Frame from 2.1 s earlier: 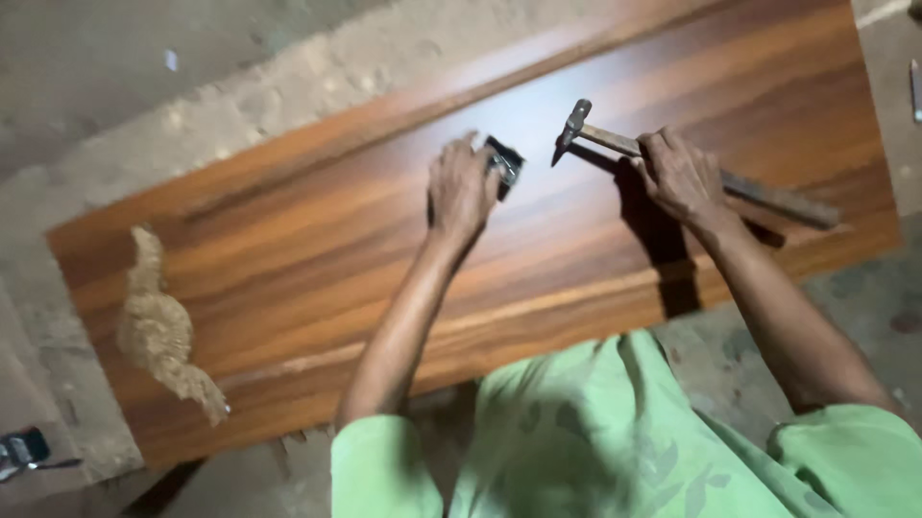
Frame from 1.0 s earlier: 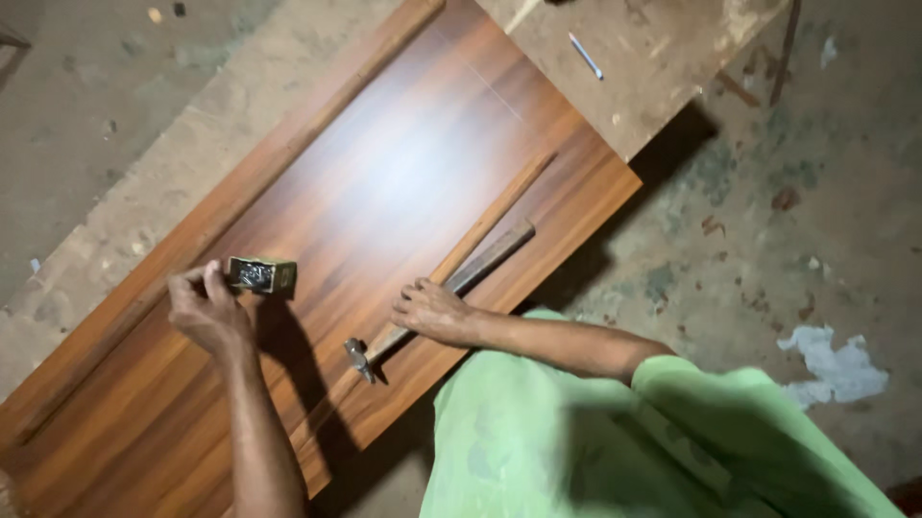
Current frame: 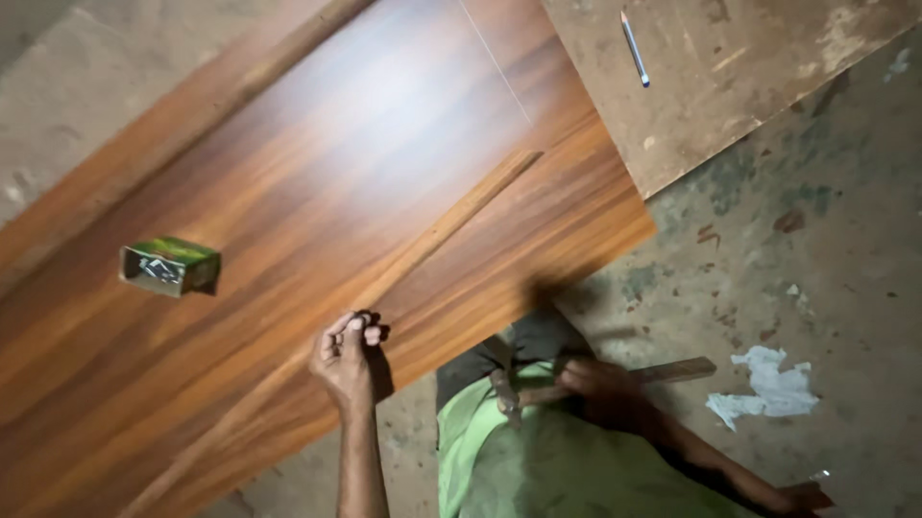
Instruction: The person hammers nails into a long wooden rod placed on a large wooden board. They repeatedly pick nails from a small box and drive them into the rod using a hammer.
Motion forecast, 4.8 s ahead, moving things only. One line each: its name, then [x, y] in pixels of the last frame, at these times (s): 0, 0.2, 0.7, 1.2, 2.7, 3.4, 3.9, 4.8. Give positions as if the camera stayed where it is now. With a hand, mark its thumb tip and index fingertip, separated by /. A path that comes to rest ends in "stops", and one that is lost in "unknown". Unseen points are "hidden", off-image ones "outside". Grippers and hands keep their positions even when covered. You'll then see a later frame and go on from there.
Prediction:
wooden-handled hammer: [598, 384] [605, 359] [575, 205] [592, 234] [730, 313] [693, 280] [696, 276] [722, 288]
long wooden rod: [320, 342] [309, 343] [336, 353] [298, 391] [403, 344] [397, 344] [390, 344] [380, 345]
left hand: [352, 320]/[352, 311] [345, 336]/[337, 321] [325, 353]/[307, 360] [331, 353]/[329, 346] [585, 229]/[583, 227] [584, 232]/[580, 227] [584, 230]/[581, 227] [569, 229]/[568, 210]
right hand: [573, 397]/[567, 383] [577, 365]/[569, 350] [581, 219]/[583, 212] [605, 250]/[609, 248] [718, 327]/[723, 309] [681, 283]/[677, 256] [688, 280]/[684, 254] [710, 285]/[733, 272]

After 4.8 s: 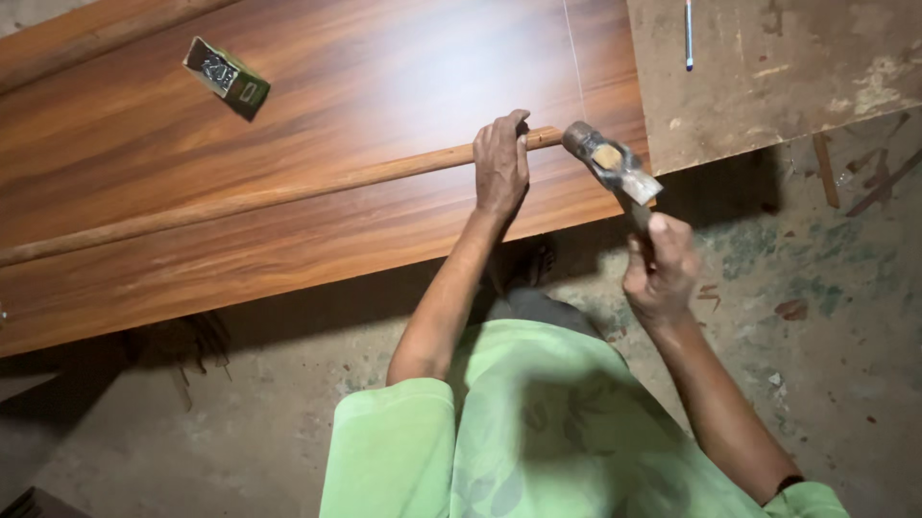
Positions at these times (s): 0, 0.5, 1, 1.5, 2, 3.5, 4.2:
wooden-handled hammer: [643, 230] [631, 205] [598, 199] [558, 233] [604, 260] [587, 256] [593, 262]
small cardboard box of nails: [226, 78] [226, 78] [226, 78] [243, 92] [280, 119] [264, 100] [264, 100]
left hand: [520, 137]/[522, 111] [452, 167]/[437, 132] [385, 217]/[377, 195] [257, 108]/[201, 53] [274, 117]/[257, 95] [351, 120]/[357, 120] [398, 148]/[406, 144]
right hand: [634, 228]/[656, 211] [616, 210]/[636, 190] [583, 211]/[603, 198] [539, 238]/[560, 230] [590, 255]/[608, 248] [572, 267]/[585, 256] [579, 271]/[592, 259]

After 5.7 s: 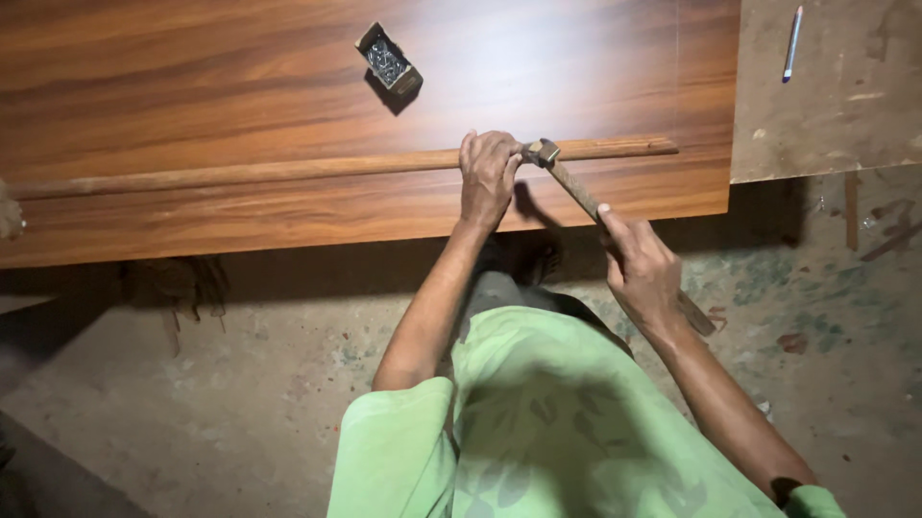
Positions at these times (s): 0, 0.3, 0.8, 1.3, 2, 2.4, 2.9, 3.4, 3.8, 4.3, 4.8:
wooden-handled hammer: [612, 230] [612, 227] [607, 224] [596, 225] [606, 228] [632, 258] [643, 255] [647, 277] [651, 274] [638, 271] [637, 265]
small cardboard box of nails: [389, 62] [389, 62] [389, 62] [389, 62] [389, 62] [389, 62] [402, 80] [395, 67] [383, 59] stops
long wooden rod: [343, 165] [342, 168] [341, 171] [340, 174] [339, 177] [401, 179] [426, 168] [426, 168] [426, 168] [426, 168] [417, 158]
left hand: [518, 159]/[520, 150] [518, 159]/[517, 152] [504, 156]/[508, 137] [502, 157]/[503, 134] [501, 160]/[499, 132] [536, 181]/[537, 159] [394, 85]/[386, 70] [382, 52]/[370, 48] [422, 91]/[418, 90] [451, 144]/[457, 135] [471, 154]/[470, 153]
right hand: [606, 243]/[601, 203] [606, 237]/[598, 197] [607, 241]/[605, 200] [594, 234]/[595, 202] [604, 240]/[611, 209] [626, 269]/[640, 239] [638, 273]/[656, 244] [643, 289]/[659, 262] [644, 286]/[662, 259] [632, 283]/[649, 254] [631, 281]/[649, 250]

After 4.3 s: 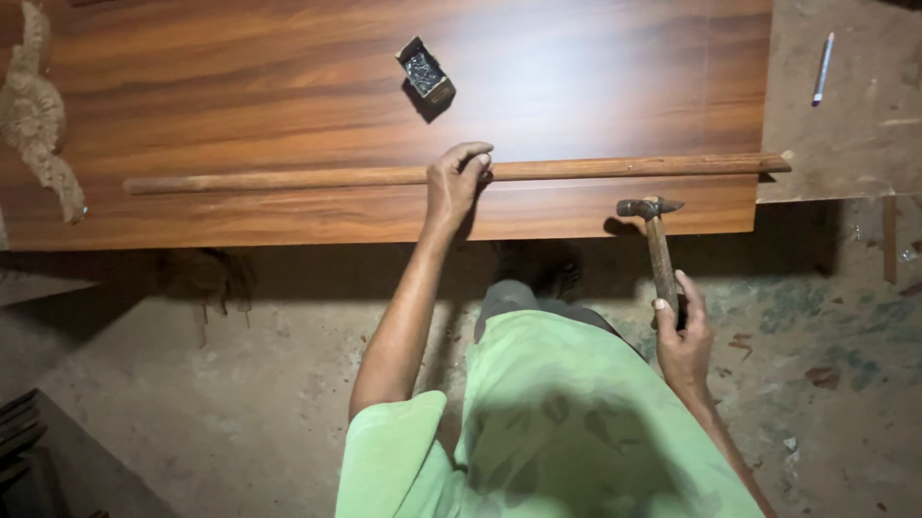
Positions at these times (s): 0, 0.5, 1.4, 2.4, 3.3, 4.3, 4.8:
wooden-handled hammer: [666, 291] [665, 285] [595, 235] [604, 230] [626, 238] [651, 264] [630, 276]
long wooden rod: [454, 174] [447, 169] [430, 174] [432, 177] [491, 162] stops
left hand: [484, 157]/[490, 149] [504, 168]/[503, 167] [498, 174]/[498, 167] [493, 168]/[491, 147] [440, 117]/[444, 112] [422, 59]/[416, 57] [445, 137]/[458, 132]
right hand: [660, 303]/[678, 274] [659, 301]/[678, 270] [583, 241]/[571, 204] [612, 253]/[609, 222] [619, 252]/[636, 221] [640, 276]/[662, 248] [623, 286]/[641, 256]

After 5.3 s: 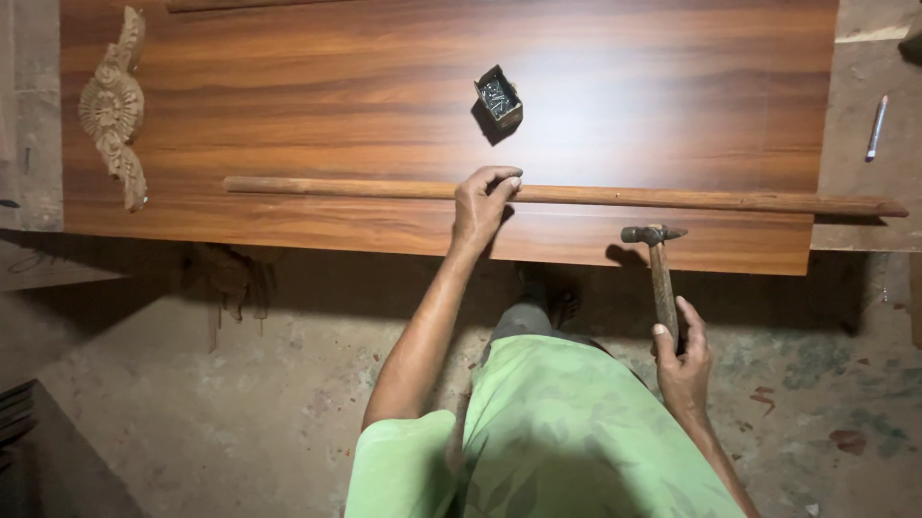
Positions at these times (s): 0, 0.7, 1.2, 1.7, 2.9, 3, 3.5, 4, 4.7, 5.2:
wooden-handled hammer: [667, 317] [667, 313] [672, 320] [663, 308] [602, 251] [591, 238] [604, 237] [642, 271] [647, 246] [637, 226]
small cardboard box of nails: [498, 99] [498, 99] [498, 99] [498, 99] [498, 99] [498, 99] [498, 99] [498, 99] [447, 129] [432, 129]
long wooden rod: [555, 194] [555, 194] [560, 189] [556, 189] [543, 194] [540, 189] [538, 190] [580, 200] [579, 220] [579, 220]
left hand: [513, 181]/[518, 175] [514, 185]/[516, 175] [504, 185]/[504, 182] [506, 187]/[508, 184] [498, 186]/[502, 183] [500, 186]/[499, 178] [492, 187]/[494, 165] [483, 204]/[482, 184] [466, 136]/[438, 105] [416, 113]/[417, 108]
right hand: [658, 329]/[679, 300] [660, 329]/[680, 300] [665, 333]/[682, 303] [655, 318]/[672, 286] [599, 264]/[577, 219] [601, 262]/[588, 224] [611, 269]/[600, 233] [643, 286]/[650, 249] [643, 261]/[659, 228] [634, 246]/[651, 214]

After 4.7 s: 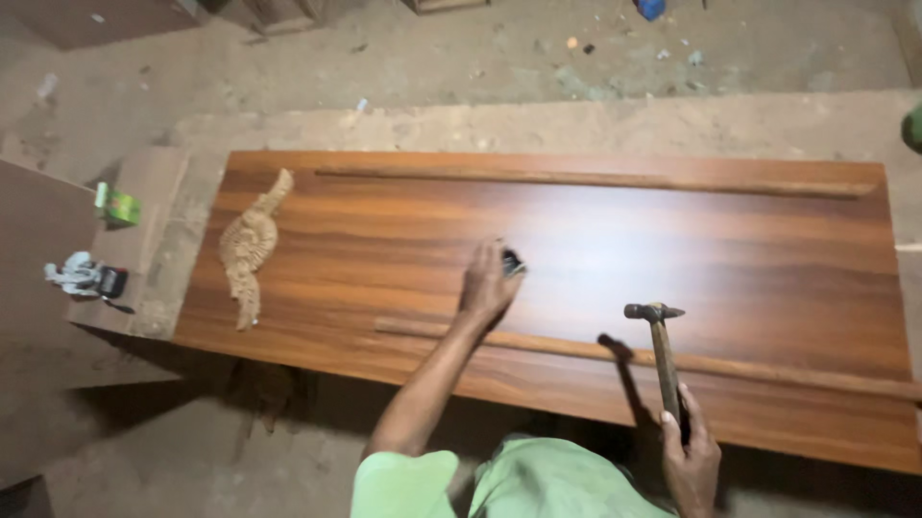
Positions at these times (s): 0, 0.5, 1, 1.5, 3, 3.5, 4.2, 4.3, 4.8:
wooden-handled hammer: [673, 400] [663, 380] [672, 409] [691, 480] [697, 472] [691, 472] [688, 469] [686, 464] [663, 437]
small cardboard box of nails: [511, 263] [493, 259] [477, 234] [494, 251] [514, 237] stops
long wooden rod: [648, 360] [648, 360] [648, 360] [648, 360] [648, 360] [716, 350] [711, 350] stops
left hand: [522, 271]/[505, 243] [480, 245]/[481, 241] [471, 231]/[468, 224] [484, 231]/[481, 232] [573, 330]/[575, 324] [575, 327]/[581, 323] [581, 327]/[582, 327] [580, 328]/[582, 327] [575, 324]/[576, 318]
right hand: [668, 414]/[685, 386] [659, 399]/[677, 371] [665, 425]/[685, 399] [681, 497]/[700, 474] [688, 489]/[713, 464] [683, 487]/[706, 458] [680, 482]/[703, 455] [678, 479]/[700, 450] [660, 448]/[679, 419]

